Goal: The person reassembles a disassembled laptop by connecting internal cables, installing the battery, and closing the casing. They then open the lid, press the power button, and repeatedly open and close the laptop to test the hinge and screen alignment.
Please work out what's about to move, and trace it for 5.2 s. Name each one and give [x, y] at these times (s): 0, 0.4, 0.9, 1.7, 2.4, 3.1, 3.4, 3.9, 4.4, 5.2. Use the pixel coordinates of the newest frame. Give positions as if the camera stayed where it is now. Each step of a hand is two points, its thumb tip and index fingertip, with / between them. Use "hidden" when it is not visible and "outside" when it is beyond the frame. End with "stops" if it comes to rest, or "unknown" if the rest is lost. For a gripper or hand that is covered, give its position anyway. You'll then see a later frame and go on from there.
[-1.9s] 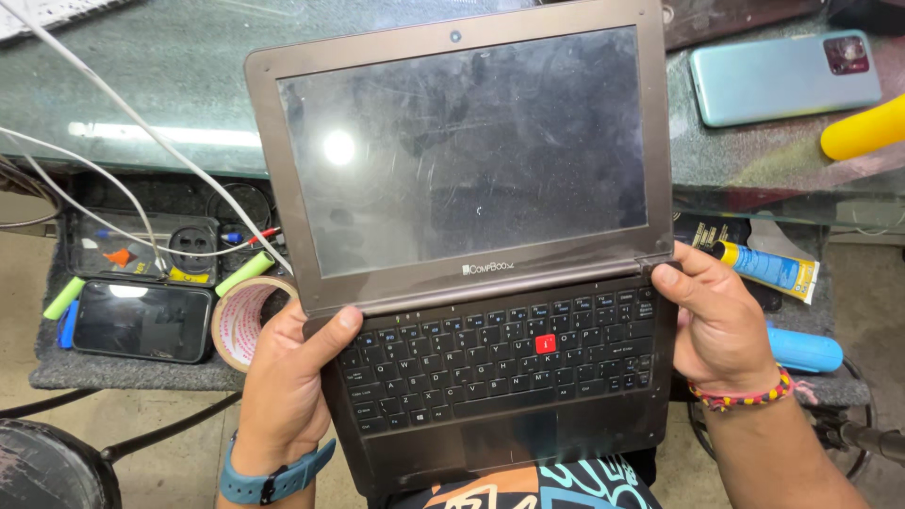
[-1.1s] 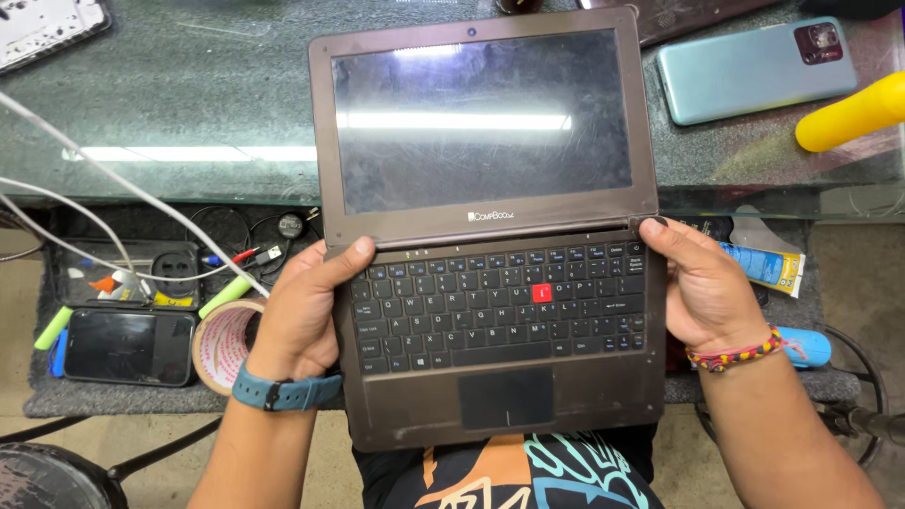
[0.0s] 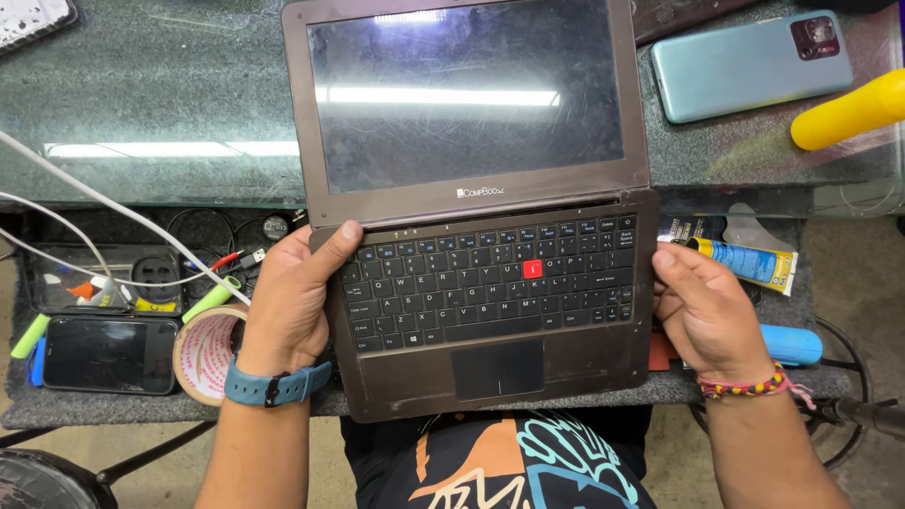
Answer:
brown CompBook laptop: [482, 208] [482, 207] [482, 208] [497, 245] [509, 285] [496, 228] [492, 221] [491, 218] [489, 215] [492, 223]
left hand: [352, 227]/[368, 221] [350, 226]/[365, 222] [341, 236]/[361, 229] [348, 283]/[363, 269] [344, 328]/[359, 303] [356, 279]/[371, 263] [353, 270]/[368, 257] [353, 262]/[369, 250] [350, 258]/[368, 247] [344, 260]/[355, 238]
right hand: [663, 257]/[632, 248] [663, 263]/[657, 238] [674, 266]/[664, 251] [691, 217]/[696, 207] [760, 282]/[745, 285] [674, 115]/[680, 65] [687, 116]/[700, 61] [678, 107]/[697, 57] [683, 101]/[714, 51] [579, 248]/[600, 201]

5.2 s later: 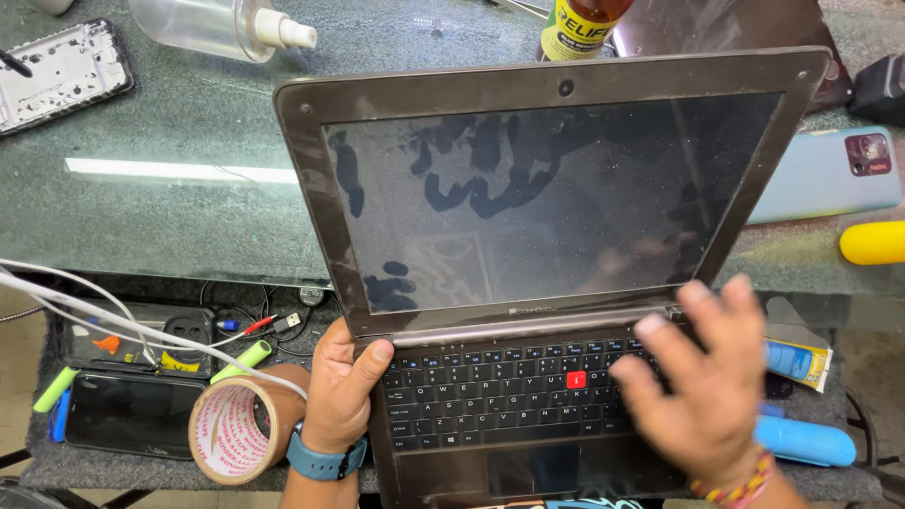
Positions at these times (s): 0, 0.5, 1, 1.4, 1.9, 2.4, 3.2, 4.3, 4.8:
right hand: [626, 359]/[654, 322] outside/[533, 466] outside/[544, 473] outside/[545, 475] outside/[546, 477] outside/[543, 481] outside/[554, 469] [590, 470]/[597, 424] [635, 389]/[674, 338]

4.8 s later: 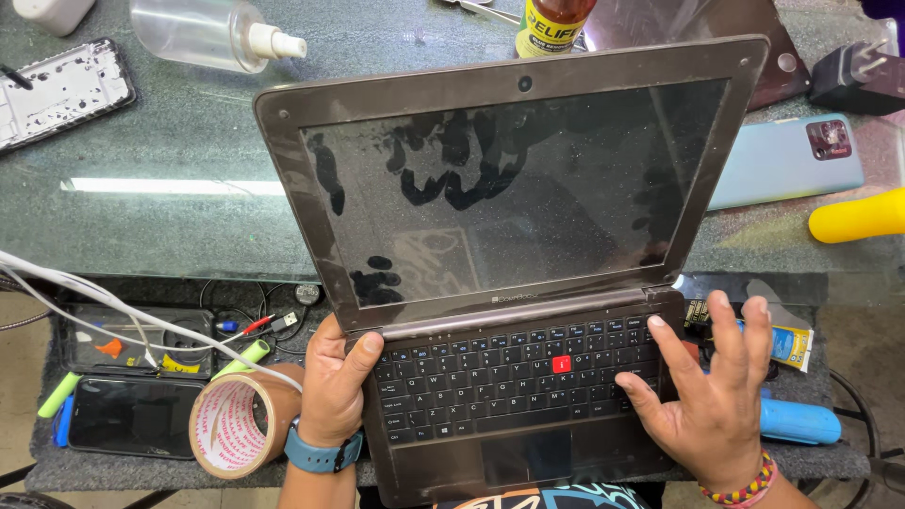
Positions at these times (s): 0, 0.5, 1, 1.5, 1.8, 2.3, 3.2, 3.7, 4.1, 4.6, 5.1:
left hand: [375, 339]/[383, 312] [375, 339]/[381, 312] [376, 340]/[381, 314] [375, 340]/[381, 316] [376, 340]/[382, 315] [376, 341]/[383, 314] [377, 340]/[382, 313] [374, 339]/[379, 311] [374, 339]/[379, 310] [377, 330]/[387, 306] [381, 318]/[394, 296]
right hand: [620, 376]/[655, 325] [557, 505]/[549, 468] outside/[537, 467] [546, 508]/[540, 469] [549, 485]/[540, 435] [559, 416]/[579, 350] [590, 382]/[619, 323] [694, 277]/[718, 213] [687, 260]/[685, 213] [677, 246]/[676, 189] [678, 247]/[683, 190]

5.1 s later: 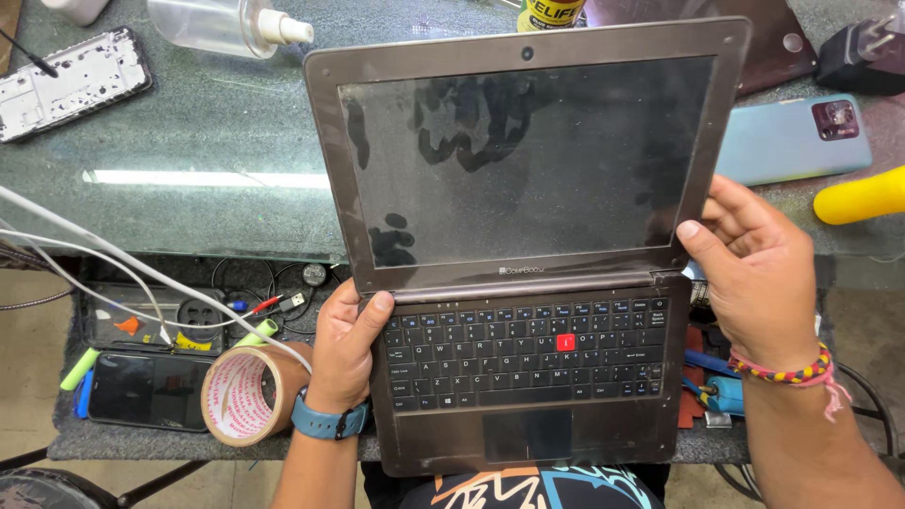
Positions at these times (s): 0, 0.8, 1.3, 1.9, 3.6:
left hand: [385, 297]/[398, 277] [387, 290]/[404, 275] [384, 287]/[403, 278] [387, 277]/[410, 273] [355, 424]/[375, 403]
right hand: [682, 229]/[688, 172] [685, 229]/[692, 180] [716, 289]/[719, 266] [699, 331]/[708, 309] unknown

